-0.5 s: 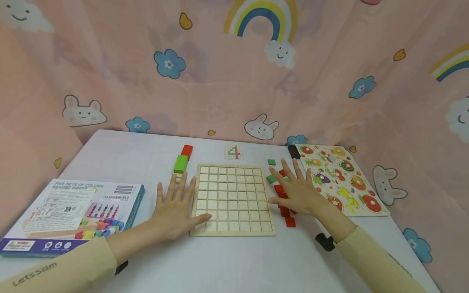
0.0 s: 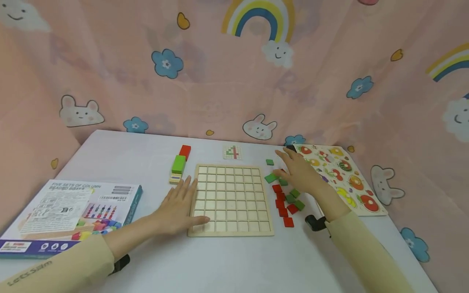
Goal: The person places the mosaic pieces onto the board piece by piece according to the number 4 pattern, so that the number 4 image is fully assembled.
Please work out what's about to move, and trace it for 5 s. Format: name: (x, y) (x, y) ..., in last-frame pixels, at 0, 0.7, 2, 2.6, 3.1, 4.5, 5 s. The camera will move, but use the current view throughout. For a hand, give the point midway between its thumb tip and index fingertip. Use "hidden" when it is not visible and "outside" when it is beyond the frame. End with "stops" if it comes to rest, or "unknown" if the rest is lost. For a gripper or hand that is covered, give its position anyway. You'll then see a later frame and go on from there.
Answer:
dark green square tile: (270, 162) (270, 162) (243, 167) (239, 171) stops
dark green square tile: (270, 178) (270, 178) (270, 178) hidden hidden (270, 177) (252, 168)
left hand: (203, 199) (197, 215) stops
right hand: (276, 162) (272, 160) (245, 164) (239, 168) (238, 169) (270, 178) (252, 167)

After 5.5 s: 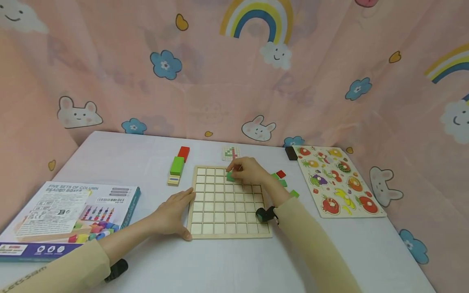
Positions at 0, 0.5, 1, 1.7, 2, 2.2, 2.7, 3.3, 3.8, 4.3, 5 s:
light green square tile: (276, 177) (276, 177) (275, 176) (273, 176) (273, 175) (273, 175) (256, 170) (222, 184) (219, 187) stops
right hand: (230, 174) (228, 178) (241, 171) (273, 175) (273, 176) (274, 175) (257, 169) (222, 181) (218, 185) (225, 181) (295, 189)

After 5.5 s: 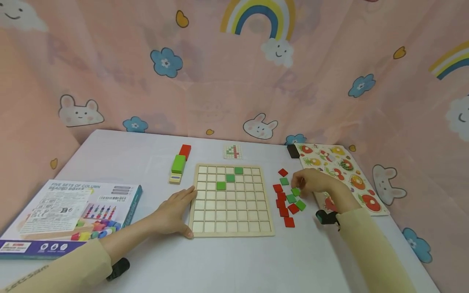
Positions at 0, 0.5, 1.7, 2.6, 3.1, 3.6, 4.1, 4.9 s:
light green square tile: (296, 191) (294, 189) (215, 190) (211, 194) stops
dark green square tile: (284, 181) (284, 181) (284, 181) (284, 181) (284, 181) (284, 181) (284, 181) (244, 178)
right hand: (299, 193) (297, 188) (215, 189) (213, 189) (269, 169) (285, 180) (287, 182) (246, 179)

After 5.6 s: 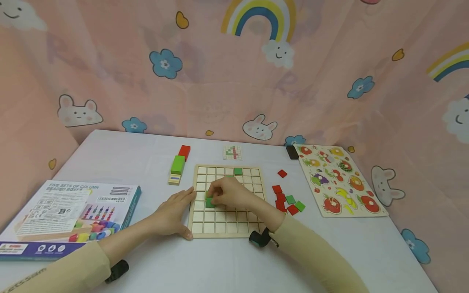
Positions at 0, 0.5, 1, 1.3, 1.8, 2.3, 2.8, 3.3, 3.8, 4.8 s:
light green square tile: (300, 206) (300, 206) (300, 206) (300, 206) (300, 206) (299, 204) (301, 202) (279, 191) (243, 194) (220, 205)
right hand: (210, 202) (210, 205) (241, 185) (271, 183) (300, 200) (301, 206) (303, 202) (282, 193) (246, 195) (221, 203)

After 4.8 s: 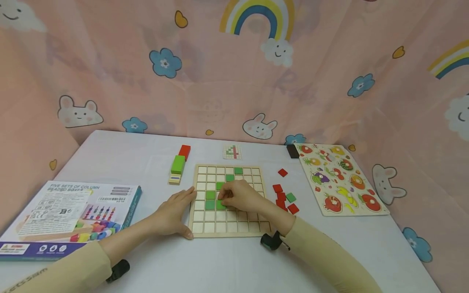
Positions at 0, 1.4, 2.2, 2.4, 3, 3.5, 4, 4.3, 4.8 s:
dark green square tile: (291, 197) (291, 197) (287, 185) (279, 181) (243, 193) (232, 203) stops
right hand: (221, 203) (292, 196) (290, 184) (280, 181) (243, 191) (233, 201) (232, 203) (235, 199) (277, 170)

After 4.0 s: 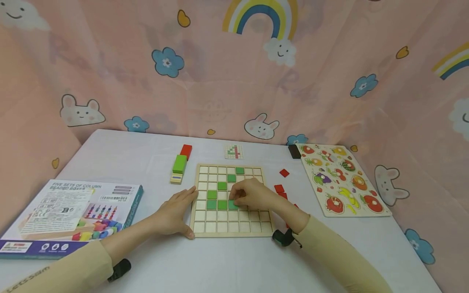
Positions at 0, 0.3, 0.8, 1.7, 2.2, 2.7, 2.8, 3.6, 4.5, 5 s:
red square tile: (284, 173) (284, 173) (285, 173) (286, 173) (279, 170) (252, 172) (249, 173) (240, 178) stops
right hand: (233, 203) (236, 199) (279, 170) (287, 175) (280, 169) (254, 171) (250, 172) (241, 176) (273, 179) (282, 188)

